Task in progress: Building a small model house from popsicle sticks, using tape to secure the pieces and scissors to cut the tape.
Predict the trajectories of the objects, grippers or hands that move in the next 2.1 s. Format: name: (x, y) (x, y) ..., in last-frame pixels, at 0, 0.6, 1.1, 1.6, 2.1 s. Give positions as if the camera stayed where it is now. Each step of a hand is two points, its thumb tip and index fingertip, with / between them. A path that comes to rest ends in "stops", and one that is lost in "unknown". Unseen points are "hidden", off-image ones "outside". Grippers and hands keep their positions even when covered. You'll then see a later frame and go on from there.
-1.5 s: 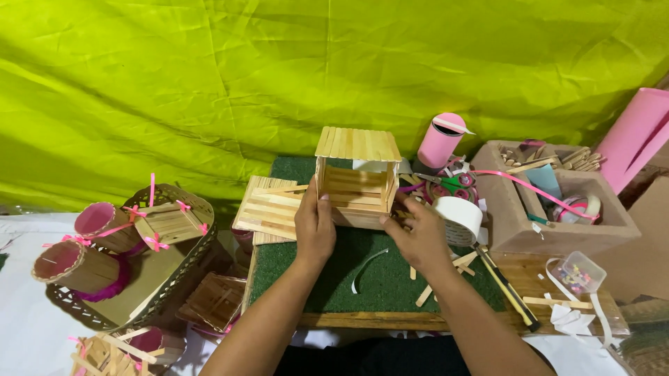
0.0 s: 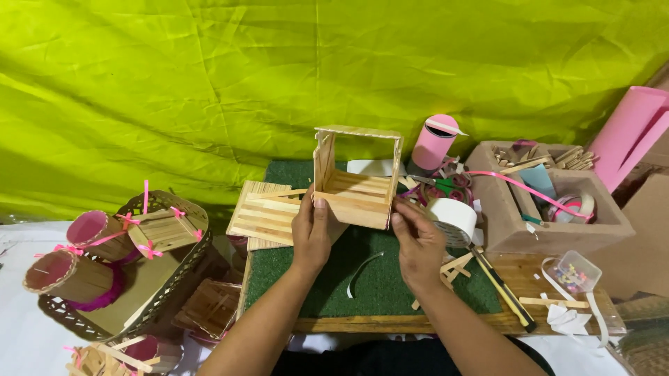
popsicle stick model house: (356, 180) (350, 178) (350, 175) (340, 177) (323, 173)
left hand: (318, 202)/(316, 181) (307, 200)/(309, 179) (311, 202)/(311, 180) (314, 194)/(310, 196) (286, 189)/(299, 185)
right hand: (390, 216)/(394, 202) (383, 214)/(390, 196) (380, 216)/(387, 193) (383, 218)/(384, 196) (370, 223)/(360, 222)

